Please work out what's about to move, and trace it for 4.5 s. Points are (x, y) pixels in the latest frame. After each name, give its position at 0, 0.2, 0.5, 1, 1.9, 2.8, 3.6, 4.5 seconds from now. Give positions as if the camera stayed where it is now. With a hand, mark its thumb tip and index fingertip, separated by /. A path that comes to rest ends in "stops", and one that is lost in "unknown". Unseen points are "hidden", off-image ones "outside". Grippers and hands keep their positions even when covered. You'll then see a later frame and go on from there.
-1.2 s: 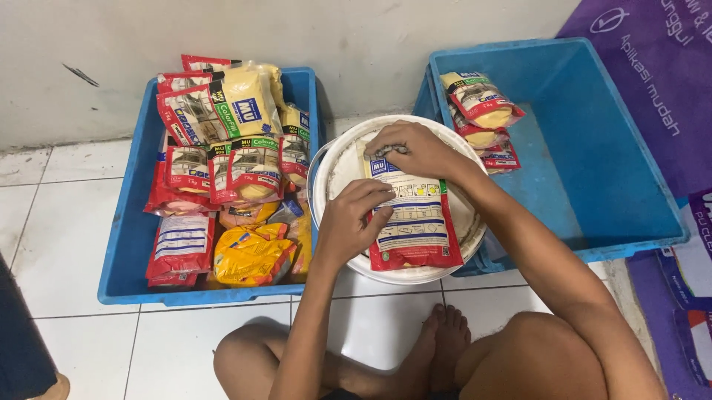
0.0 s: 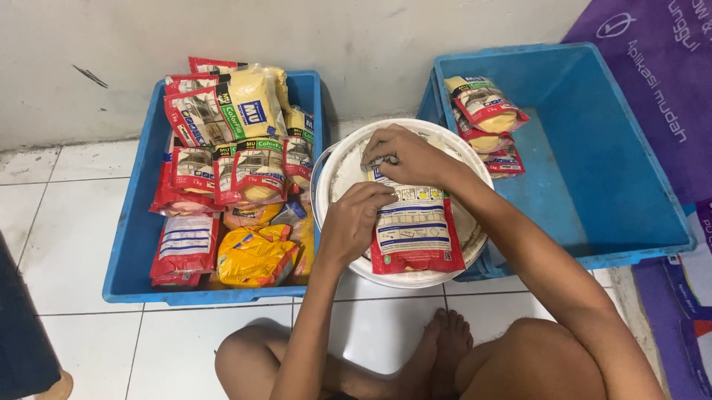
small grey cloth: (380, 161) (376, 154) (377, 156) (377, 152) (439, 141) (466, 146) (366, 156) (395, 163)
right hand: (378, 166)/(364, 166) (379, 157)/(363, 153) (378, 159)/(363, 157) (382, 154)/(366, 153) (390, 157)/(387, 152) (414, 154)/(416, 151) (368, 159)/(362, 153) (401, 168)/(379, 158)

